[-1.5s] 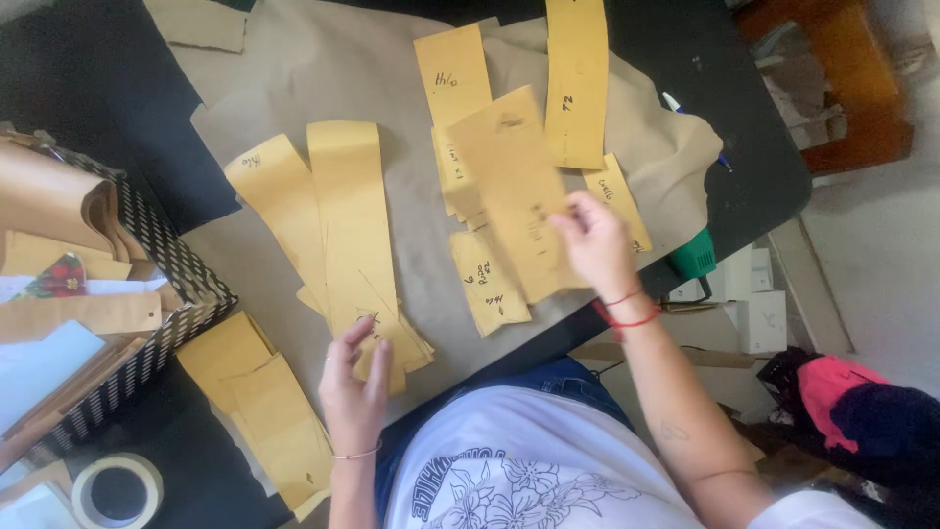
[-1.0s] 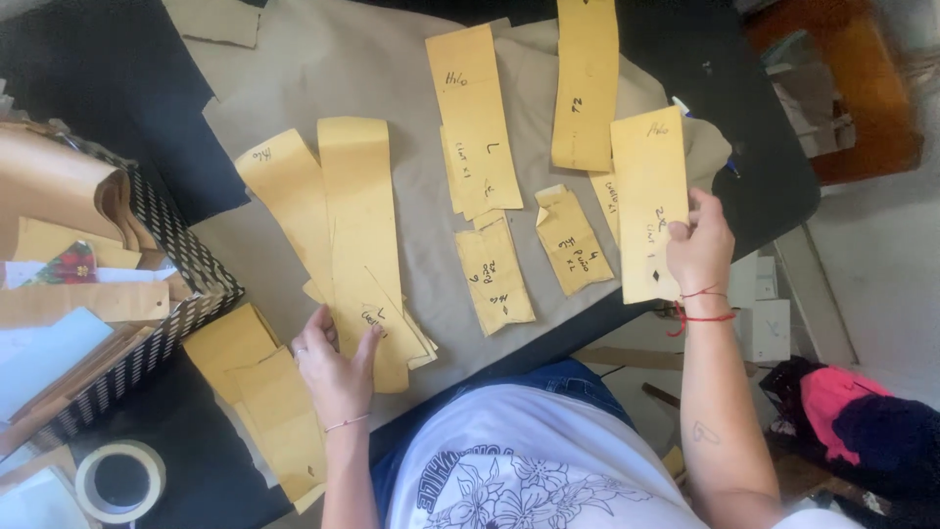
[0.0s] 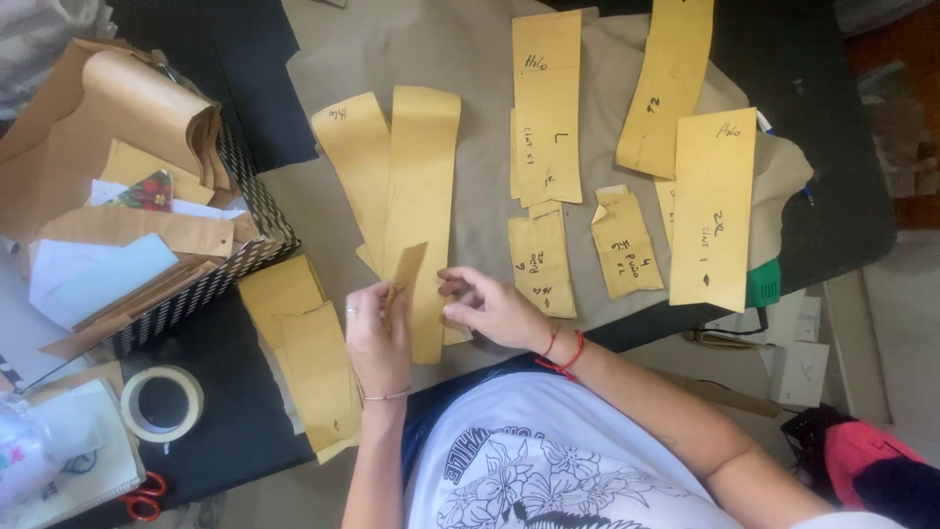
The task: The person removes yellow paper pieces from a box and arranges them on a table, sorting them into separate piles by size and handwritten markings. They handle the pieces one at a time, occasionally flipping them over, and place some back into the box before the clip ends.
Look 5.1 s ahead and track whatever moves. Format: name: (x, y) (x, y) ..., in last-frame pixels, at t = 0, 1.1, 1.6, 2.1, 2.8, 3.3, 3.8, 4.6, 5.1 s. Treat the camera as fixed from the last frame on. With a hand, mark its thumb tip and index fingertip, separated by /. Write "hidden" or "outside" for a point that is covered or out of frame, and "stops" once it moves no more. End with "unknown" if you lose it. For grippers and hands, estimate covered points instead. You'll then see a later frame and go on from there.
yellow paper strip marked L: (548, 107) (614, 71) (507, 109) (563, 30) stops
yellow collar pattern marked L: (405, 276) (637, 113) (540, 130) (589, 29) stops
small yellow cuff pattern, size L: (535, 158) (535, 158) (519, 180) hidden hidden hidden hidden hidden hidden
yellow waistband strip marked 4: (421, 206) (421, 206) (421, 206) (420, 215) (429, 249) (443, 302) (465, 238) (624, 230) (668, 89)
yellow paper strip marked T2: (665, 88) (665, 88) (665, 88) (665, 88) (665, 88) (665, 88) (665, 88) (665, 88) (722, 42)
yellow paper strip marked 14: hidden hidden hidden hidden (465, 181) (409, 187) (408, 222) (312, 300) (262, 302)
left hand: (404, 294)/(393, 286) (435, 301)/(375, 254) (437, 299)/(375, 256) (411, 292)/(377, 271) (439, 289)/(409, 260) (419, 298)/(422, 297) (443, 271)/(431, 254) (307, 328)/(287, 323) (258, 350)/(238, 352)
right hand: (445, 307)/(441, 275) (628, 118)/(639, 106) (543, 132)/(548, 124) (545, 84)/(556, 43) (453, 244)/(441, 214) (454, 248)/(456, 189) (547, 282)/(497, 258) (632, 230)/(652, 224) (687, 73)/(680, 74)

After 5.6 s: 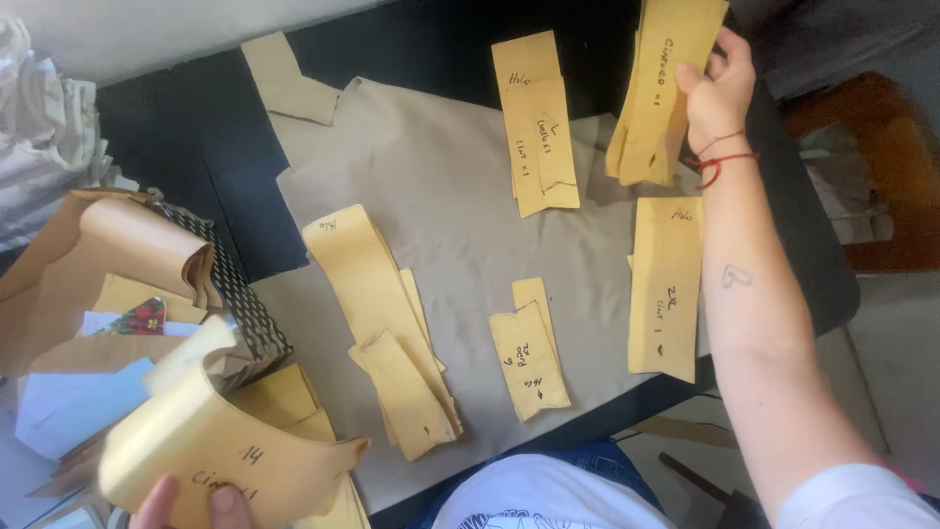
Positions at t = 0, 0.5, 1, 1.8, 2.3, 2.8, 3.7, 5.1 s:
yellow waistband strip marked 4: (673, 81) (621, 136) stops
yellow paper strip marked T2: (632, 125) (583, 165) hidden hidden hidden hidden hidden hidden
yellow paper strip marked 14: (251, 466) (251, 473) (287, 497) (246, 424) stops
short notched yellow paper piece: (404, 394) (404, 394) (404, 394) (402, 407) (411, 443) (357, 461) (277, 488) (277, 488)
yellow paper strip marked 10: (364, 294) (364, 294) (364, 294) (364, 294) (364, 294) (364, 294) (361, 323) (289, 366)
right hand: (677, 73)/(708, 37) (506, 238)/(502, 214) (431, 384)/(418, 351) (410, 430)/(403, 396) (425, 426)/(424, 447) (446, 382)/(430, 362) (428, 404)/(409, 362) (433, 380)/(423, 345)

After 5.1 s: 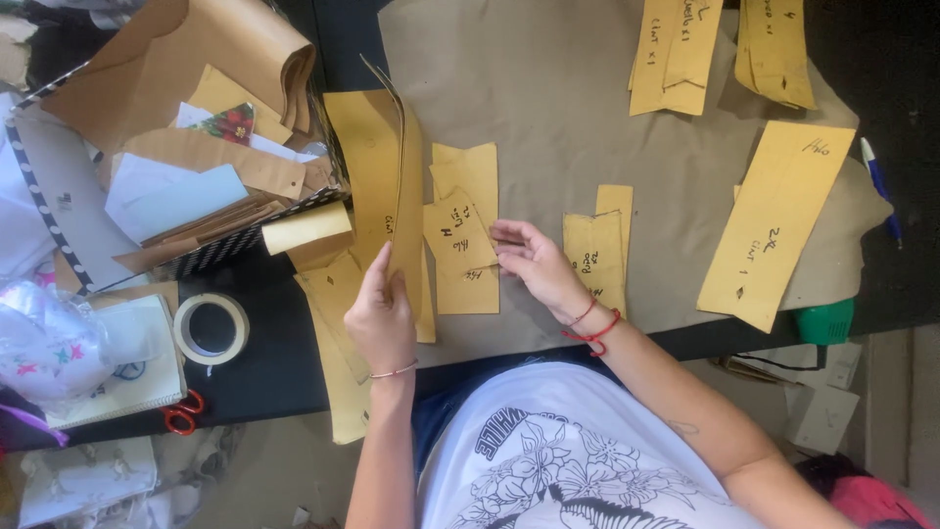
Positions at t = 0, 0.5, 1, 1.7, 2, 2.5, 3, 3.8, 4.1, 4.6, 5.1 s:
yellow paper strip marked 10: (367, 198) (389, 204) stops
small yellow cuff pattern marked M: (460, 235) (482, 229) (499, 95) stops
yellow paper patterns marked M: (467, 191) (467, 191) (467, 191) (659, 201) (655, 198) (546, 90) stops
yellow waistband strip marked 6: (414, 220) (424, 218) (434, 202) (440, 229) (442, 230) (444, 210) (475, 217) (493, 198) (523, 181) (753, 153) (597, 241)
yellow paper strip marked 8: (399, 191) (413, 195) (424, 186) (425, 201) (429, 196) (427, 194) (447, 194) (451, 189) (459, 191) (463, 193) (469, 189)
small yellow cuff patterns marked 6: (596, 257) (596, 257) (596, 257) (596, 257) (596, 257) (596, 257) (596, 257) (596, 257) (596, 257) (596, 257) (650, 219)
left hand: (396, 279)/(388, 246) (405, 270)/(402, 261) (434, 277)/(419, 268) (430, 279)/(416, 272) (437, 281)/(422, 261) (457, 300)/(423, 259) (459, 300)/(455, 258) (454, 299)/(459, 270) (460, 299)/(472, 274) (467, 297)/(480, 274) (474, 297)/(487, 273)
right hand: (498, 258)/(494, 223) (513, 236)/(520, 201) (584, 220)/(597, 184) (675, 200)/(681, 197) (666, 210)/(692, 196) (564, 114)/(606, 73) (498, 236)/(498, 190) (519, 221)/(519, 202) (565, 207)/(567, 190) (737, 197)/(756, 165) (599, 270)/(652, 217)

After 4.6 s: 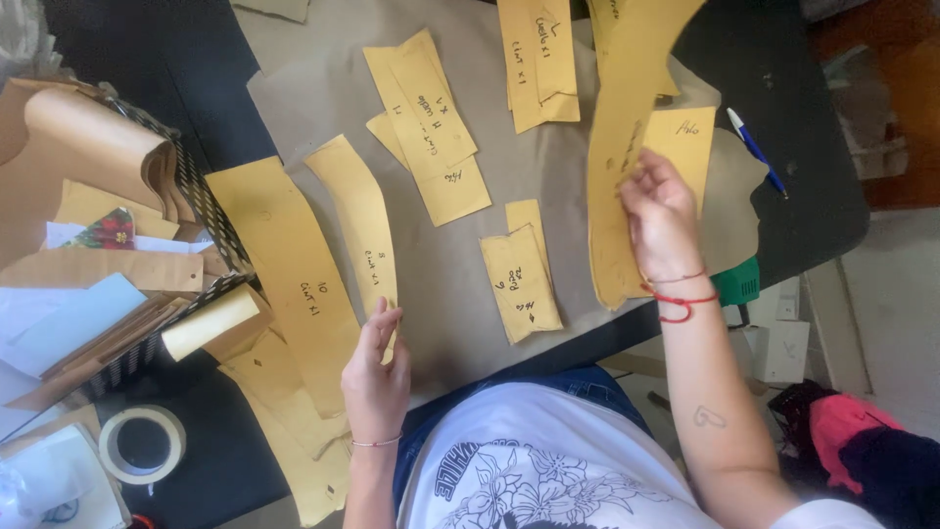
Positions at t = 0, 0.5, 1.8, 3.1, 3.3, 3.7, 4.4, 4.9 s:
yellow paper strip marked 2XL: (684, 159) (684, 159) (684, 159) (684, 159) (684, 159) (684, 159) (689, 202) (686, 207)
yellow paper patterns marked M: (427, 128) (427, 128) (427, 128) (554, 123) (477, 153) stops
yellow waistband strip marked 6: (624, 147) (512, 254) (631, 32) stops
small yellow cuff patterns marked 6: (521, 279) (543, 232) hidden hidden hidden hidden hidden hidden
right hand: (621, 191)/(630, 157) (521, 283)/(556, 221) (548, 97)/(538, 88) (559, 132)/(558, 116) (505, 147)/(500, 130) (510, 182)/(524, 153) (664, 231)/(707, 198) (684, 257)/(718, 225)

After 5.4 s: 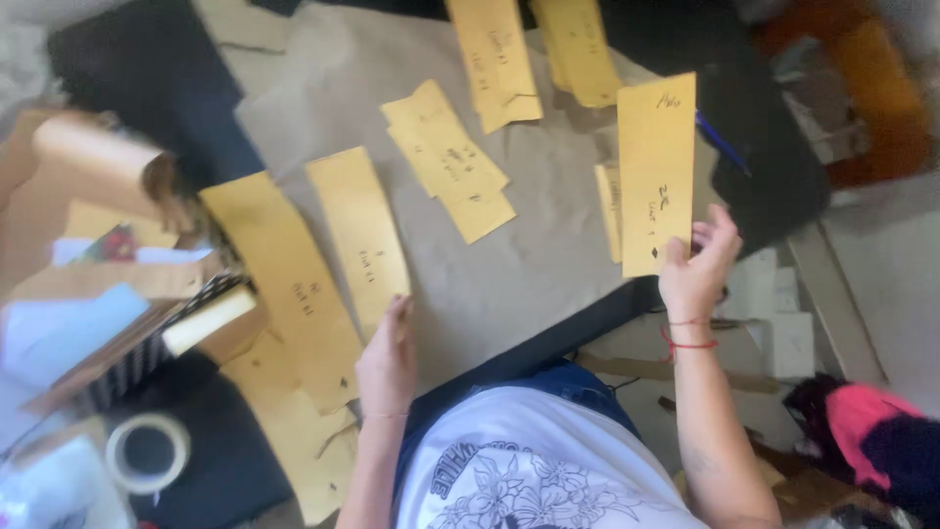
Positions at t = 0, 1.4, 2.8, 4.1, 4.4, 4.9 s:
yellow paper strip marked 2XL: (656, 173) (597, 209) stops
yellow paper strip marked 14: (220, 331) (220, 331) (236, 378) (281, 323) (302, 321) (298, 323)
yellow paper strip marked 10: (286, 287) (286, 287) (286, 287) (312, 269) (301, 266) (233, 208)
yellow paper strip marked 8: (363, 242) (107, 239) (401, 250) (332, 275) (316, 258) (311, 273)
stack of yellow paper patterns: (308, 463) (308, 463) (308, 463) (275, 370) (279, 376) (296, 374)
black polka-dot box of papers: (96, 272) (45, 267) (75, 285) stops
bunch of blue, white and brown patterns: (76, 323) (55, 315) (78, 332) stops
left hand: (405, 334)/(405, 306) outside (267, 403)/(195, 383) (319, 405)/(291, 374) (340, 412)/(324, 373) (296, 378)/(259, 358)
right hand: (678, 241)/(708, 212) (22, 246)/outside (417, 265)/(417, 256) (337, 308)/(330, 298) (335, 314)/(359, 276) (320, 336)/(291, 277)

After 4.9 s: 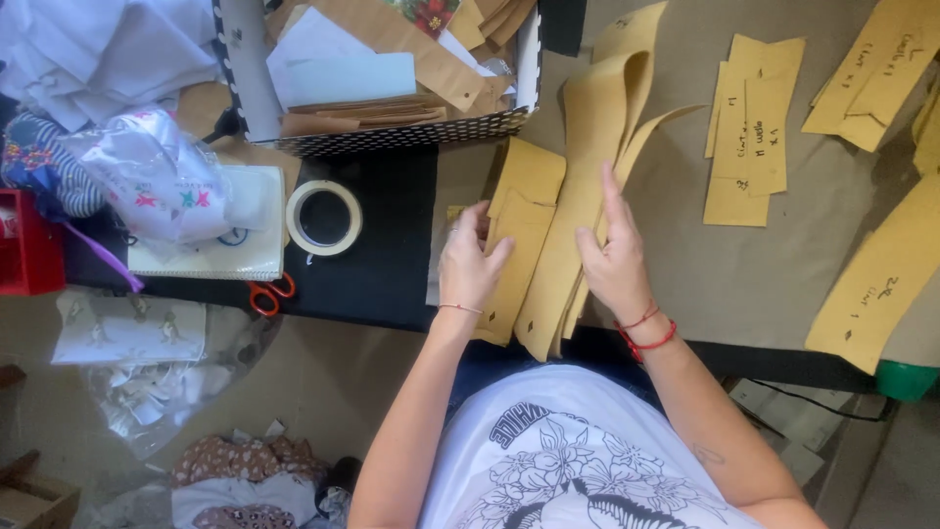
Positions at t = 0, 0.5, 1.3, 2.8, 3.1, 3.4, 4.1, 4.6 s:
yellow paper strip marked 14: (580, 206) (605, 123) (602, 103) hidden hidden hidden hidden hidden
yellow paper strip marked 10: (624, 59) (641, 53) (626, 21) hidden hidden hidden hidden hidden
yellow paper strip marked 8: (629, 169) (641, 168) (628, 152) outside stops
stack of yellow paper patterns: (514, 242) (539, 256) (557, 239) (450, 129) stops
bunch of blue, white and brown patterns: (350, 76) (350, 76) (350, 76) (368, 62) (371, 103) (359, 104) (355, 127) (362, 138)
Christmas-print card piece: (429, 15) (429, 15) (429, 15) (429, 15) (429, 15) (374, 46) (441, 140) (400, 147)
bunch of white paper patterns: hidden hidden hidden hidden (308, 20) (308, 20) (351, 52) (364, 56)
left hand: (519, 247)/(495, 208) (473, 295)/(450, 258) (549, 271)/(534, 237) (304, 45)/outside (307, 91)/(311, 79) (303, 71)/(313, 94) (319, 146)/(326, 67) (313, 145)/(317, 87)
right hand: (587, 230)/(617, 161) (594, 231)/(629, 165) (558, 242)/(607, 173) (441, 26)/(408, 26) (448, 66)/(401, 66) outside (389, 3)/outside (385, 38)/outside

